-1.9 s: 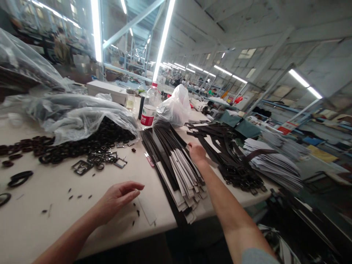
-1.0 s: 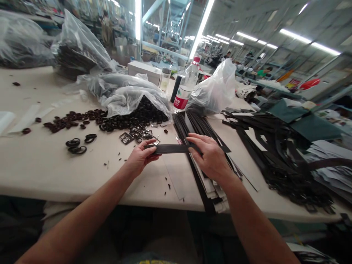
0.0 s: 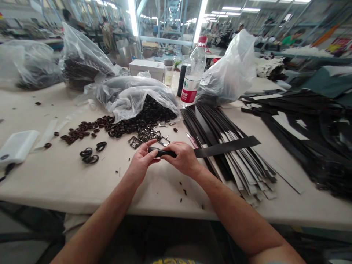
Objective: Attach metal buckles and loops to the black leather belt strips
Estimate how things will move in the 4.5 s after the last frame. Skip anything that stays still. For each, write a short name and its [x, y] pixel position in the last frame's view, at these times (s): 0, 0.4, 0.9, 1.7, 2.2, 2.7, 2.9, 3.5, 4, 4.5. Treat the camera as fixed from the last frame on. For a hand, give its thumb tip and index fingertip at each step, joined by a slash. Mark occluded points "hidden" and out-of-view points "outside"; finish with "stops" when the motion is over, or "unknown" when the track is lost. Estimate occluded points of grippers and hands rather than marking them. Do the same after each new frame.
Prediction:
black leather belt strip: [205, 152] [205, 153] [220, 153] [218, 153] [213, 156] [206, 151] [199, 150] [206, 152] [214, 155] [217, 159]
black belt loop: hidden hidden hidden [134, 142] [150, 146] [149, 155] [150, 162] [159, 155] [161, 158] hidden
left hand: [159, 150]/[157, 140] [163, 155]/[165, 153] [149, 154]/[150, 156] [135, 136]/[132, 138] [151, 145]/[147, 148] [151, 152]/[154, 149] [149, 153]/[150, 158] [159, 156]/[156, 155] [159, 158]/[160, 161] [149, 149]/[148, 155]
right hand: [161, 155]/[163, 152] [161, 157]/[165, 157] [170, 146]/[173, 147] [169, 147]/[171, 147] [164, 149]/[166, 151] [160, 157]/[164, 158] [157, 163]/[161, 163] [160, 156]/[164, 157] [156, 167]/[153, 152] [165, 154]/[164, 152]

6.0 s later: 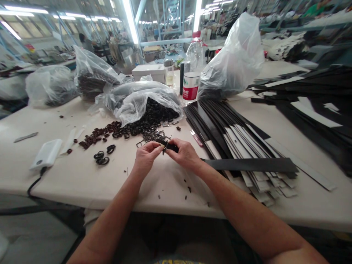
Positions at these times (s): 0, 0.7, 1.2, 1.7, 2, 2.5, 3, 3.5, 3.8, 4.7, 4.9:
black leather belt strip: [225, 165] [219, 176] [220, 176] [222, 177] [227, 174] [216, 170] [177, 128] [182, 86] [164, 122] [166, 115] [161, 120]
metal belt buckle: [164, 147] [163, 148] [163, 150] [160, 147] [166, 154] [156, 147] [157, 145] [165, 150] [163, 149] [172, 150] [169, 154]
left hand: [164, 147]/[162, 148] [162, 146]/[158, 141] [159, 144]/[156, 143] [151, 144]/[158, 149] [164, 156]/[167, 144] [156, 146]/[153, 145] [156, 147]/[153, 145] [168, 154]/[168, 153] [166, 152]/[166, 151] [115, 139]/[116, 138] [101, 147]/[101, 146]
right hand: [165, 150]/[167, 148] [166, 151]/[163, 153] [163, 152]/[164, 155] [163, 148]/[166, 152] [166, 155]/[169, 159] [167, 156]/[164, 160] [167, 141]/[164, 148] [171, 141]/[168, 144] [160, 155]/[156, 151] [168, 141]/[167, 143] [164, 145]/[165, 147]

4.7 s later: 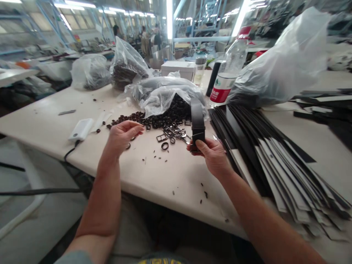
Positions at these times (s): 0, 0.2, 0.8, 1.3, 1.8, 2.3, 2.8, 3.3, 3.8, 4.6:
black leather belt strip: [197, 114] [190, 118] [185, 123] [190, 123] [193, 121] [182, 124] [181, 125] [194, 122] [190, 126] [173, 122]
metal belt buckle: [197, 150] [191, 153] [190, 152] [189, 155] [190, 155] [187, 158] [187, 159] [189, 156] [180, 160] [185, 163]
black belt loop: [199, 130] [192, 135] [187, 136] [189, 135] [192, 135] [185, 143] [185, 143] [190, 136] [185, 142] [179, 144]
black belt loop: hidden hidden [135, 135] [179, 142] [180, 142] [183, 147] [186, 148] [187, 148] [182, 150] [181, 149]
left hand: [142, 128]/[142, 128] [127, 133]/[126, 132] [140, 136]/[138, 137] [181, 142]/[174, 143] [181, 144]/[177, 145] [183, 148]/[181, 142] [186, 151]/[186, 144] [185, 152]/[187, 145] [181, 146]/[178, 152] [176, 135]/[183, 139]
right hand: [195, 140]/[191, 142] [189, 144]/[188, 146] [184, 147]/[186, 152] [186, 146]/[185, 148] [186, 145]/[186, 148] [182, 151]/[180, 153] [183, 153]/[181, 152] [185, 149]/[184, 149] [180, 154]/[177, 153] [180, 154]/[182, 157]

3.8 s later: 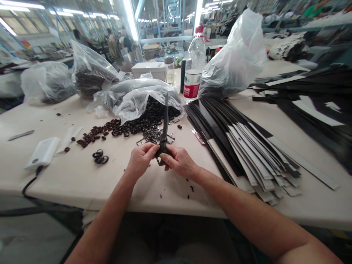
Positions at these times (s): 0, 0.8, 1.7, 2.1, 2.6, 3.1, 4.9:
black leather belt strip: [166, 125] [148, 124] [145, 122] [145, 120] [131, 123] [127, 127] [215, 55]
metal belt buckle: [162, 161] [167, 163] [170, 163] [171, 161] [171, 161] [170, 159] hidden
black belt loop: [162, 150] [161, 150] [166, 150] [168, 149] [169, 149] [169, 148] hidden
left hand: [160, 146]/[159, 154] [153, 137]/[161, 139] [161, 145]/[166, 144] [162, 146]/[168, 143] [168, 150]/[164, 145] [168, 150]/[166, 145] unknown
right hand: [159, 156]/[158, 154] [161, 155]/[164, 158] [161, 152]/[162, 154] [162, 151]/[164, 153] [164, 153]/[168, 157] [165, 152]/[167, 154] [277, 108]/[275, 107]

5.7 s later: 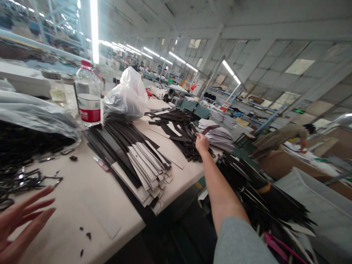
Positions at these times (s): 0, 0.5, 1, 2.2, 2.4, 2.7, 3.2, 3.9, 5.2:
black leather belt strip: [184, 126] [175, 130] [178, 132] hidden hidden hidden hidden hidden hidden
black leather belt strip: hidden hidden hidden [149, 126] [136, 130] [92, 165] [89, 177] [105, 175] [90, 179]
right hand: [200, 136]/[197, 133] [177, 138]/[179, 136] [185, 140]/[186, 139] [155, 133]/[155, 133] [138, 131]/[137, 133] [102, 163]/[104, 167] [59, 198]/[58, 179] [21, 206]/[25, 199] [44, 205]/[51, 204]

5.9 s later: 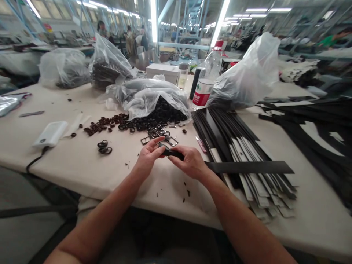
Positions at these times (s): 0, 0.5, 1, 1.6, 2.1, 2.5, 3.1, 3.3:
black leather belt strip: [224, 167] [226, 166] [224, 169] [217, 170] [230, 170] [224, 167] [224, 169] [228, 169]
black belt loop: hidden hidden hidden [106, 147] [143, 137] [161, 143] [162, 149] [168, 152]
left hand: [166, 146]/[164, 138] [159, 137]/[161, 135] [157, 135]/[158, 136] [110, 151]/[113, 151] [142, 134]/[143, 138] [161, 141]/[158, 141] [165, 148]/[161, 151] [168, 152]/[163, 157]
right hand: [170, 156]/[168, 153] [172, 150]/[174, 152] [182, 141]/[183, 142] [174, 147]/[174, 146] [176, 146]/[175, 148] [170, 149]/[171, 152] [165, 158]/[167, 147] [162, 160]/[165, 147]

